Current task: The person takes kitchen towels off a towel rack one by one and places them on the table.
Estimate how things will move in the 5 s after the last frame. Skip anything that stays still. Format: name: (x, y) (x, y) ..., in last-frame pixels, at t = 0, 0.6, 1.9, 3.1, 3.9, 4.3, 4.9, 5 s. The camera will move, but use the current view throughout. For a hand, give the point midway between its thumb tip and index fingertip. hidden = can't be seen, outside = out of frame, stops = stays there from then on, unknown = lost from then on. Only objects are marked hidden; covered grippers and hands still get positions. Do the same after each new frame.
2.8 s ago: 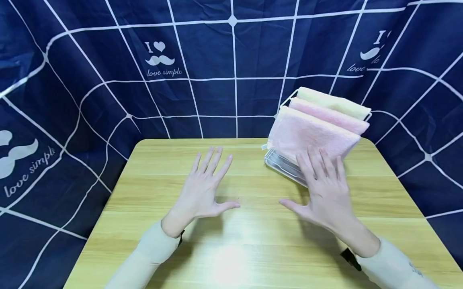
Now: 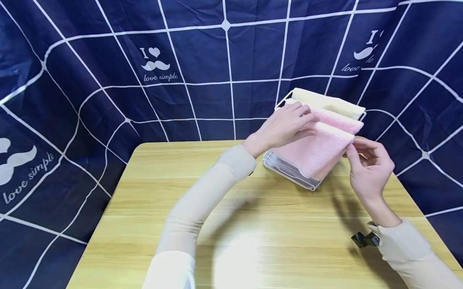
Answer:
pink kitchen towel: (313, 148) (313, 149) (311, 141) (293, 135) (240, 140) (214, 144) (189, 150) (186, 152)
left hand: (325, 127) (324, 128) (320, 121) (281, 106) (237, 113) (210, 125) (184, 136) (180, 137)

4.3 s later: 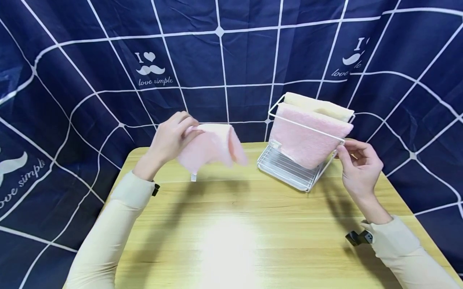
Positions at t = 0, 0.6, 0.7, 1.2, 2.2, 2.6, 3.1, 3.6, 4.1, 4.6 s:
pink kitchen towel: (210, 146) (185, 153) (182, 155) (161, 163) (126, 187) (133, 186) (141, 176) (147, 175) (153, 174) (155, 174)
left hand: (205, 128) (179, 139) (175, 140) (153, 148) (115, 174) (125, 173) (137, 163) (149, 157) (155, 160) (160, 159)

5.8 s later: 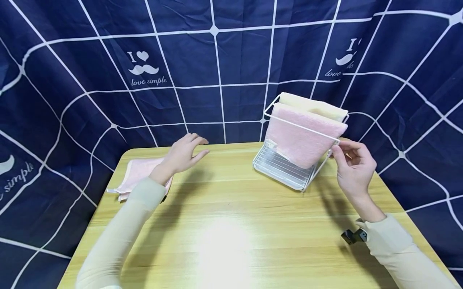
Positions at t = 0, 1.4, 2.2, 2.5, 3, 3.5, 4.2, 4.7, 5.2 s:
left hand: (214, 147) (299, 119) (314, 110) (318, 109) (319, 112) (317, 115) (319, 114) (319, 113) (317, 109)

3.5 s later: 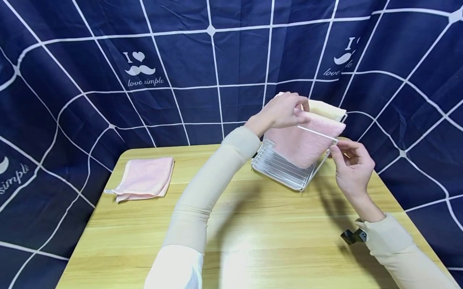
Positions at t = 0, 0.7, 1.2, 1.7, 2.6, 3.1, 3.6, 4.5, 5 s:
pink kitchen towel: (302, 136) (303, 137) (303, 136) (304, 133) (306, 125) (304, 124) (299, 120) (280, 120) (260, 123)
left hand: (316, 116) (317, 115) (317, 114) (315, 109) (308, 98) (297, 101) (284, 102) (257, 103) (239, 100)

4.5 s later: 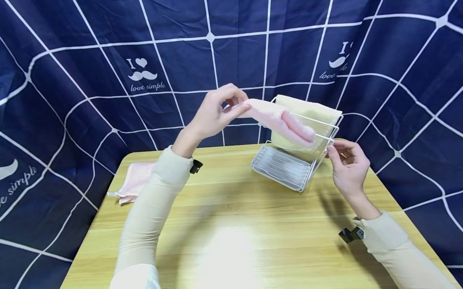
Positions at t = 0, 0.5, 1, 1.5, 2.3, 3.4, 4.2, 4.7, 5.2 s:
pink kitchen towel: (276, 120) (258, 124) (244, 125) (223, 139) (208, 158) (200, 186) (206, 188) (206, 183) (206, 176)
left hand: (254, 105) (238, 102) (225, 102) (214, 115) (201, 142) (195, 171) (208, 167) (208, 161) (209, 155)

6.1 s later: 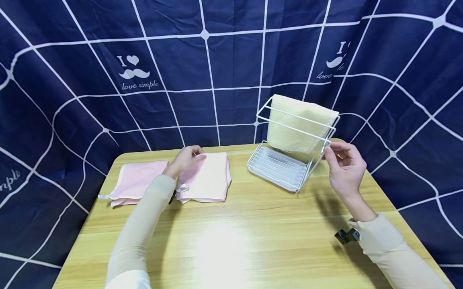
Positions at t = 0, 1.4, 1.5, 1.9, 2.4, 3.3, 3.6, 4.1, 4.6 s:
left hand: (211, 157) (255, 117) (260, 115) (284, 109) (304, 106) (320, 105) (320, 107) (316, 107) (316, 107)

